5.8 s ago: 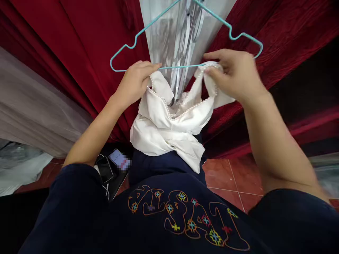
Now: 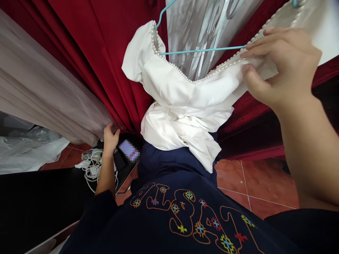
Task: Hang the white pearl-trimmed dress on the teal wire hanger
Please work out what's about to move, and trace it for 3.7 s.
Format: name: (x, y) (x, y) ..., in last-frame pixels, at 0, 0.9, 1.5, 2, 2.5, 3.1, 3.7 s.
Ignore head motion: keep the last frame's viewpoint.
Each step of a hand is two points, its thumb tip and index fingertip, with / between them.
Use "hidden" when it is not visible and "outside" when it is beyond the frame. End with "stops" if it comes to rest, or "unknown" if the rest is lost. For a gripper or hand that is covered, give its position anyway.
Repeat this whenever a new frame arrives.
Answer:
white pearl-trimmed dress: (183, 102) (190, 111) (187, 111) (189, 111) (186, 123) (189, 115) (188, 116)
teal wire hanger: (222, 21) (219, 12) (212, 10) (210, 15) (213, 11) (237, 11) (229, 12)
left hand: (120, 124)/(115, 117) (142, 76)/(145, 79) (163, 57)/(171, 52) (165, 59)/(171, 55) (161, 63)/(163, 58) (139, 29)/(137, 15) (152, 15)/outside
right hand: (246, 68)/(241, 61) (218, 52)/(211, 56) (245, 48)/(259, 15) (319, 53)/(314, 39) (230, 57)/(227, 52) (247, 50)/(248, 50) (244, 50)/(244, 51)

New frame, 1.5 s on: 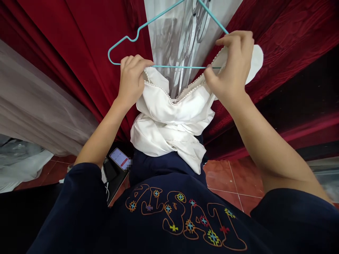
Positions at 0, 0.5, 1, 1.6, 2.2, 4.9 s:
white pearl-trimmed dress: (172, 119) (174, 118) (171, 129) (174, 122) (172, 123) (175, 114)
teal wire hanger: (183, 39) (182, 42) (183, 39) (202, 40) (197, 40) (195, 38)
left hand: (147, 72)/(154, 68) (149, 74)/(154, 71) (145, 78)/(147, 73) (125, 49)/(122, 39) (133, 42)/(142, 31) unknown
right hand: (211, 67)/(217, 45) (263, 72)/(259, 63) (202, 73)/(199, 70) (213, 69)/(214, 68) (211, 68)/(212, 69) (202, 72)/(196, 70)

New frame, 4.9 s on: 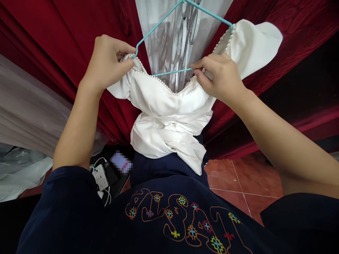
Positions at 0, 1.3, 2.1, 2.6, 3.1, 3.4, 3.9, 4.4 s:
white pearl-trimmed dress: (171, 116) (171, 117) (168, 127) (169, 129) (169, 122) (171, 123) (173, 117) (173, 111)
teal wire hanger: (184, 41) (181, 40) (178, 41) (197, 38) (196, 42) (200, 40) (194, 39) (182, 38)
right hand: (194, 73)/(189, 71) (242, 45)/(232, 35) (201, 70)/(198, 64) (203, 68)/(205, 68) (199, 69)/(203, 70) (205, 70)/(203, 70) (238, 75)/(261, 46) (241, 8)/outside

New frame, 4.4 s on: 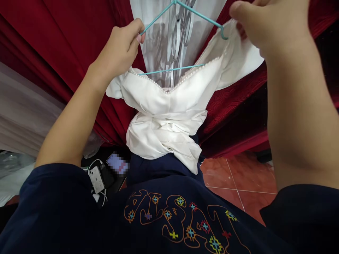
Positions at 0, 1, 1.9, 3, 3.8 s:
white pearl-trimmed dress: (169, 111) (168, 111) (168, 117) (166, 126) (166, 122)
teal wire hanger: (177, 39) (180, 42) (171, 44) (168, 42) (189, 44)
left hand: (138, 40)/(150, 46) (113, 62)/(114, 62) (128, 77)/(141, 75) (130, 76)/(138, 74) (107, 58)/(106, 48)
right hand: (233, 12)/outside (182, 74)/(174, 73) (223, 63)/(224, 43) (189, 75)/(183, 72) (207, 72)/(204, 68)

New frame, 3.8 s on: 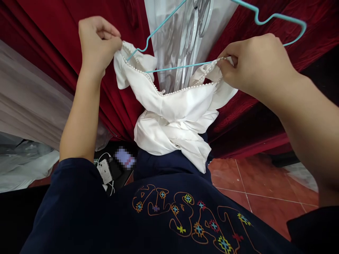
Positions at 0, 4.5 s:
white pearl-trimmed dress: (175, 119) (183, 105)
teal wire hanger: (207, 32) (192, 28)
left hand: (118, 51)/(118, 40) (136, 125)/(139, 129)
right hand: (224, 64)/(221, 60) (214, 143)/(206, 143)

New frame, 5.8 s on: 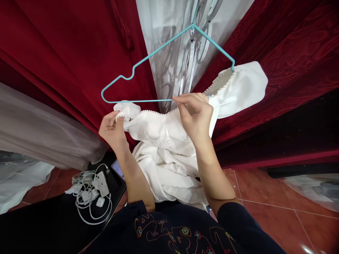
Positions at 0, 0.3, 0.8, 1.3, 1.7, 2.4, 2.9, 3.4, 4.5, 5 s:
white pearl-trimmed dress: (169, 141) (169, 139) (174, 136) (178, 155) (172, 152) (172, 153) (173, 150) (176, 150) (184, 136) (176, 145)
teal wire hanger: (183, 69) (181, 66) (176, 66) (196, 66) (188, 66) (203, 64) (204, 63) (202, 64) (190, 66) (190, 68)
left hand: (120, 113)/(116, 108) (129, 101)/(133, 98) (120, 99)/(126, 101) (137, 106)/(141, 107) (135, 108)/(142, 108) (131, 113)/(131, 107) (126, 76)/(127, 52) (164, 104)/(171, 101) (160, 95)/(153, 98) (164, 98)/(157, 101)
right hand: (180, 101)/(173, 101) (181, 104)/(173, 100) (247, 71)/(240, 64) (219, 114)/(228, 112) (209, 96)/(201, 96) (213, 88)/(219, 97) (213, 91)/(223, 96) (210, 91)/(219, 97) (285, 34)/(312, 30) (186, 115)/(184, 102)

